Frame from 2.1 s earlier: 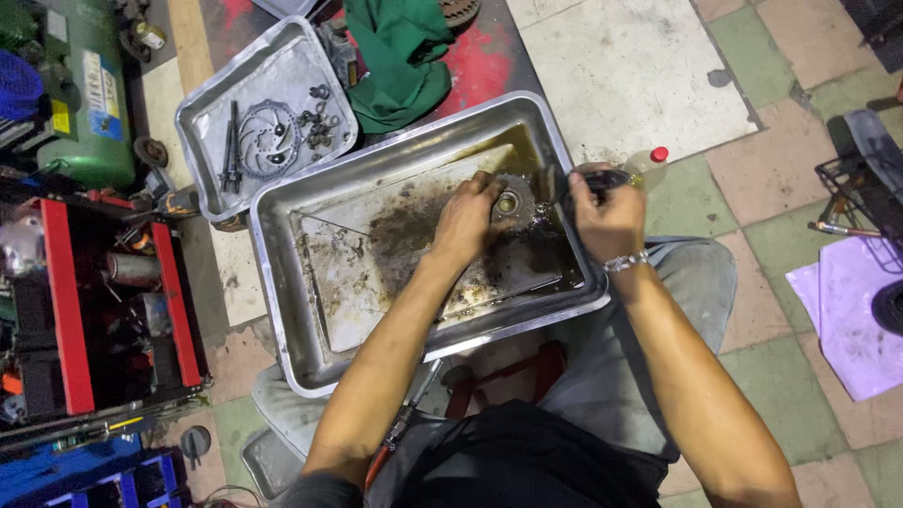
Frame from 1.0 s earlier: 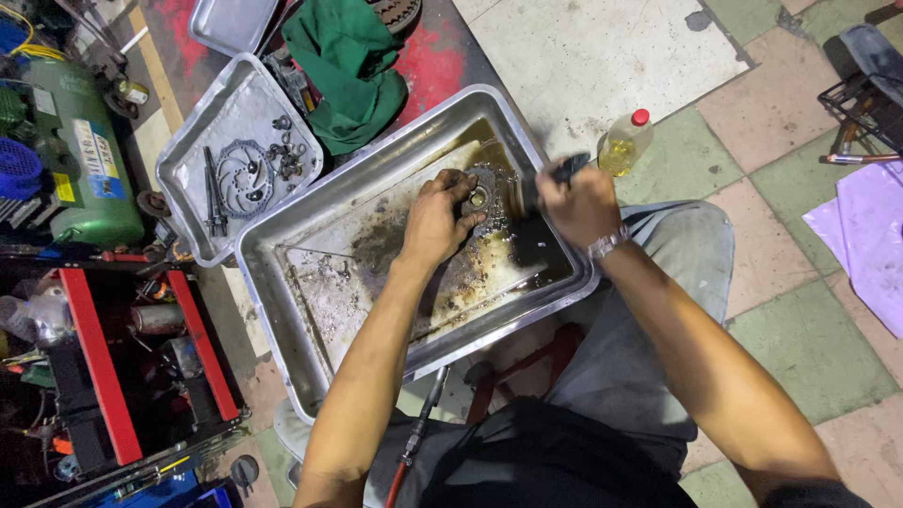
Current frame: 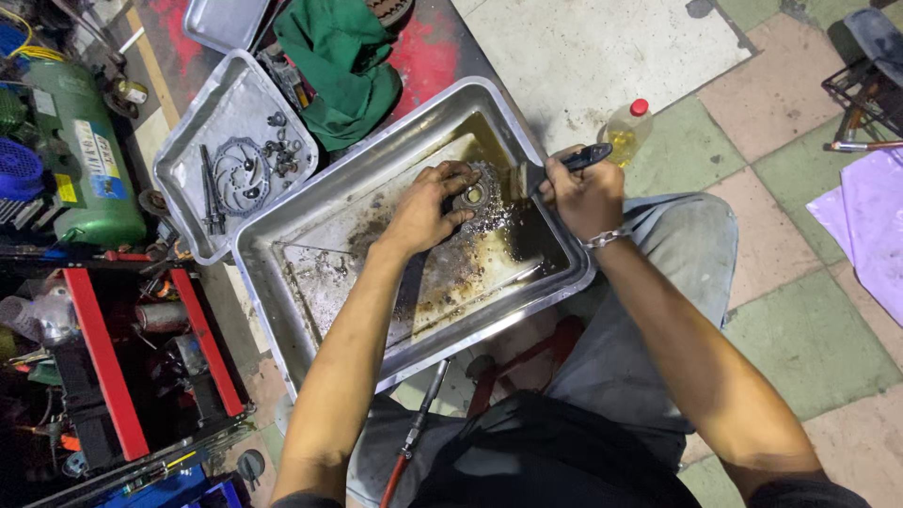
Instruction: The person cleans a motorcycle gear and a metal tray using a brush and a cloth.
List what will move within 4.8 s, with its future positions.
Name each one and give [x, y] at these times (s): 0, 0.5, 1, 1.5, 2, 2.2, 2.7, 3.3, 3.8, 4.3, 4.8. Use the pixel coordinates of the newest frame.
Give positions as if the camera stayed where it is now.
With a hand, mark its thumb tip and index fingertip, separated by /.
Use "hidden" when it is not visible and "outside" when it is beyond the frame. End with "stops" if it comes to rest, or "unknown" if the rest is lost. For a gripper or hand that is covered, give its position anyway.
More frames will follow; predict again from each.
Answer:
dark-handled paintbrush: [552, 169] [559, 197] [534, 221] [525, 235] [519, 229] [536, 210] [538, 164] [546, 179] [528, 185] [542, 164] [540, 153]
left hand: [473, 219]/[474, 172] [482, 213]/[460, 172] [476, 217]/[456, 178] [482, 211]/[459, 172] [483, 209]/[461, 168] [487, 218]/[470, 176] [486, 220]/[460, 176] [485, 220]/[466, 176] [484, 223]/[466, 179] stops
right hand: [548, 157]/[544, 169] [552, 191]/[551, 192] [528, 220]/[530, 207] [514, 235]/[518, 220] [508, 227]/[514, 213] [533, 201]/[536, 203] [533, 159]/[533, 157] [539, 174]/[540, 181] [521, 178]/[523, 184] [535, 158]/[533, 165] [529, 144]/[524, 153]

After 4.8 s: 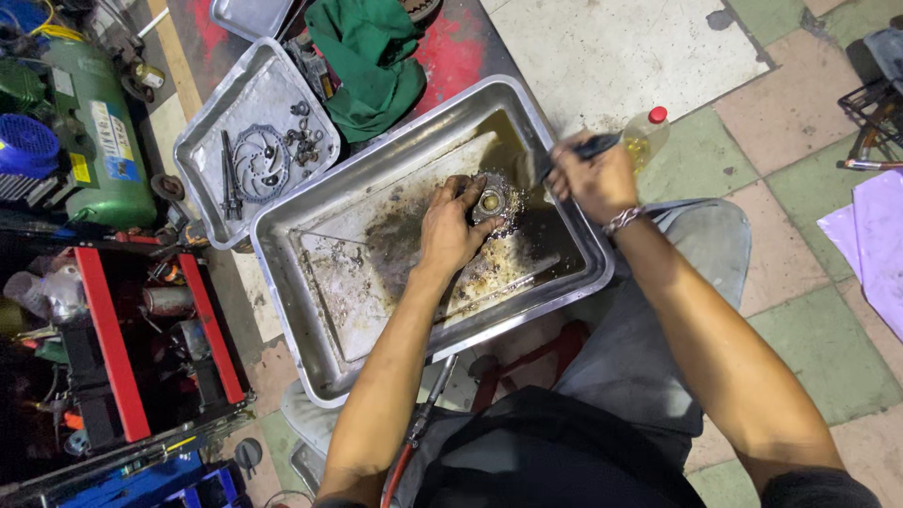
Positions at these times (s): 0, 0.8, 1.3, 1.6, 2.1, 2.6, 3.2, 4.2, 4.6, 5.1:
metal sprocket gear cluster: [491, 202] [484, 207] [480, 206] [481, 209] [476, 212] [477, 205] [474, 209] [474, 210] [475, 206] [481, 208]
dark-handled paintbrush: [564, 157] [562, 192] [564, 177] [561, 180] [560, 204] [554, 205] [557, 206] [553, 196] [558, 206] [562, 150]
left hand: [503, 226]/[480, 181] [488, 228]/[469, 190] [487, 227]/[466, 195] [486, 229]/[471, 196] [470, 232]/[476, 191] [482, 223]/[465, 184] [474, 230]/[466, 190] [472, 233]/[460, 191] [478, 226]/[463, 185] [492, 210]/[461, 186]
right hand: [555, 147]/[549, 155] [553, 180]/[549, 191] [560, 169]/[555, 178] [555, 176]/[551, 183] [555, 197]/[553, 205] [552, 193]/[545, 202] [552, 198]/[551, 205] [551, 192]/[545, 199] [554, 195]/[555, 206] [559, 140]/[563, 142]

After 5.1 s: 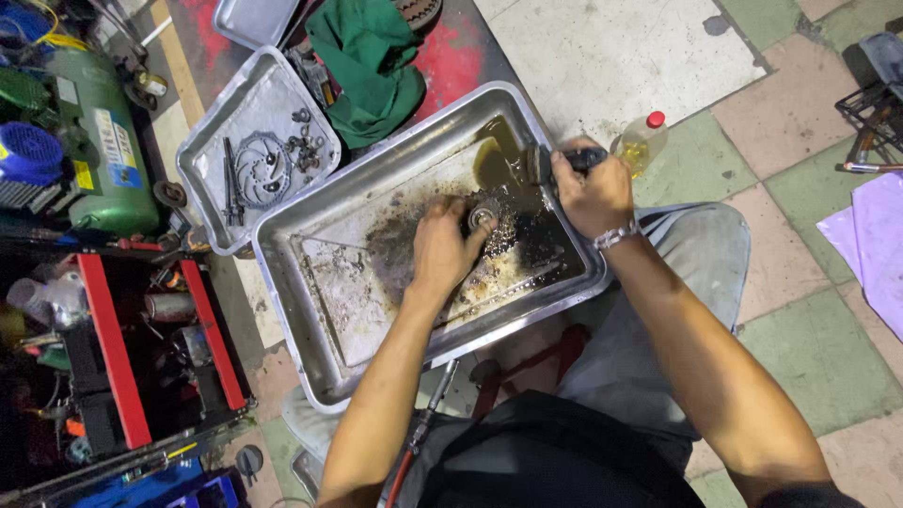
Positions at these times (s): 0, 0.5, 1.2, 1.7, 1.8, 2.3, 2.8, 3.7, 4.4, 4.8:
dark-handled paintbrush: [560, 162] [546, 186] [536, 185] [536, 176] [537, 174] [548, 183] [558, 187] [543, 202] [548, 196] [541, 173]
small metal ring part: [483, 217] [472, 174] [293, 182] hidden hidden hidden hidden hidden hidden hidden
left hand: [494, 224]/[463, 201] [482, 184]/[476, 168] [314, 179]/[300, 178] [492, 229]/[468, 196] [481, 234]/[473, 193] [492, 223]/[471, 194] [492, 226]/[469, 197] [481, 228]/[466, 198] [467, 231]/[474, 195] [487, 227]/[470, 181]
right hand: [557, 153]/[561, 155] [548, 176]/[547, 177] [529, 179]/[530, 181] [531, 170]/[531, 168] [531, 167]/[528, 169] [541, 175]/[541, 181] [552, 176]/[554, 188] [540, 190]/[541, 196] [545, 186]/[543, 193] [535, 170]/[530, 168]

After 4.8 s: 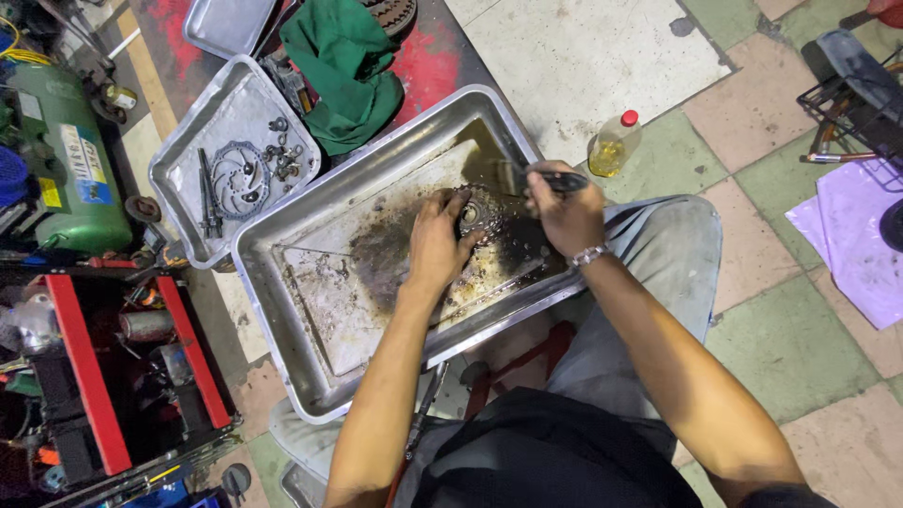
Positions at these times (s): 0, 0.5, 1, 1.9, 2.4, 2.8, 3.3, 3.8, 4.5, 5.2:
dark-handled paintbrush: [536, 179] [533, 173] [540, 175] [535, 245] [532, 231] [543, 209] [533, 240] [537, 223] [535, 223] [536, 238]
left hand: [483, 234]/[465, 188] [482, 236]/[458, 190] [481, 234]/[455, 198] [464, 237]/[456, 197] [464, 238]/[448, 203] [465, 235]/[444, 205] [464, 223]/[439, 204] [462, 227]/[438, 218] [469, 244]/[457, 189] [463, 236]/[449, 221]
right hand: [530, 176]/[526, 174] [527, 172]/[529, 172] [525, 171]/[523, 175] [525, 236]/[523, 242] [531, 223]/[527, 227] [541, 198]/[538, 207] [526, 230]/[524, 235] [540, 214]/[535, 221] [530, 215]/[530, 221] [530, 231]/[525, 233]

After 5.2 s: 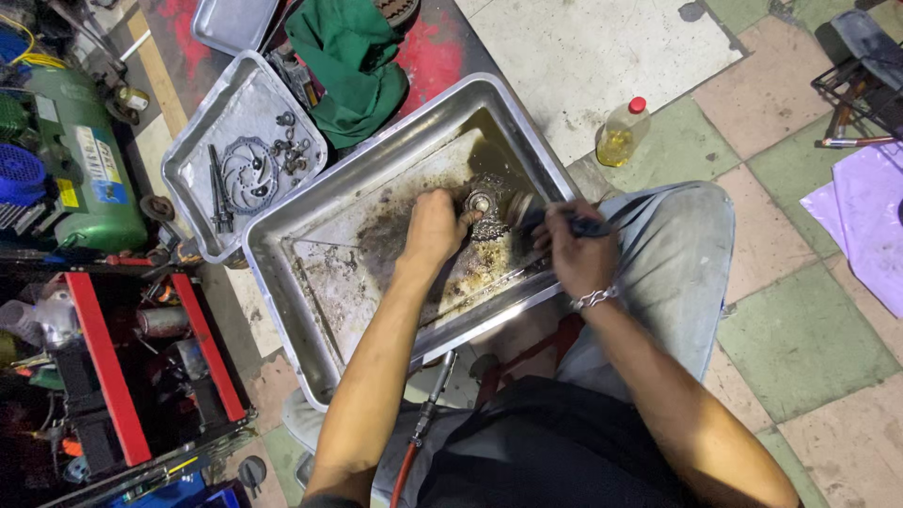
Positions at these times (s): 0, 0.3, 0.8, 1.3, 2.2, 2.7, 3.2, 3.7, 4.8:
dark-handled paintbrush: [555, 219] [554, 216] [558, 218] [555, 222] [547, 240] [570, 209] [543, 169] [546, 222] [531, 239]
left hand: [482, 216]/[469, 201] [478, 208]/[452, 214] [477, 212]/[466, 187] [467, 209]/[464, 197] [498, 206]/[469, 173] [486, 218]/[470, 160] [485, 221]/[458, 178] [469, 214]/[452, 183] [461, 202]/[450, 193]
right hand: [548, 211]/[543, 213] [553, 210]/[551, 216] [556, 211]/[553, 214] [550, 212]/[550, 217] [538, 229]/[539, 236] [566, 200]/[565, 206] [530, 167]/[538, 166] [537, 212]/[540, 220] [524, 226]/[524, 235]

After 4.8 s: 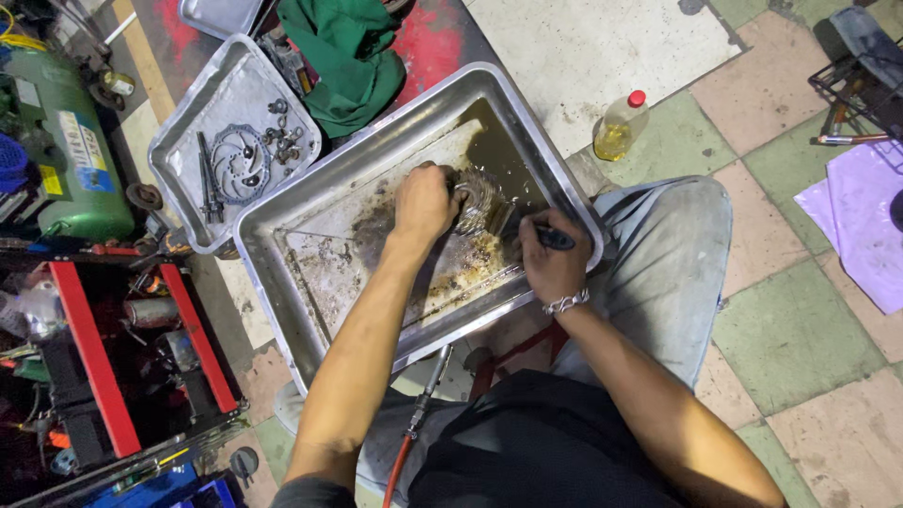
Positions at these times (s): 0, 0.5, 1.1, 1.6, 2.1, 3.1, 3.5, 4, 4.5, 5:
dark-handled paintbrush: [533, 230] [532, 220] [531, 225] [545, 202] [547, 204] [550, 187] [541, 193] [555, 190] [555, 195] [556, 198]
left hand: [462, 194]/[450, 185] [464, 186]/[448, 173] [460, 176]/[441, 173] [465, 180]/[439, 199] [466, 182]/[438, 195] [466, 186]/[438, 198] [467, 189]/[441, 196] [471, 220]/[449, 175] [476, 218]/[462, 168] [469, 215]/[464, 165]
right hand: [526, 218]/[526, 226] [528, 210]/[533, 216] [523, 218]/[530, 223] [536, 179]/[534, 191] [539, 187]/[538, 203] [541, 180]/[540, 185] [540, 186]/[541, 193] [556, 179]/[558, 189] [546, 186]/[548, 194] [550, 188]/[549, 196]

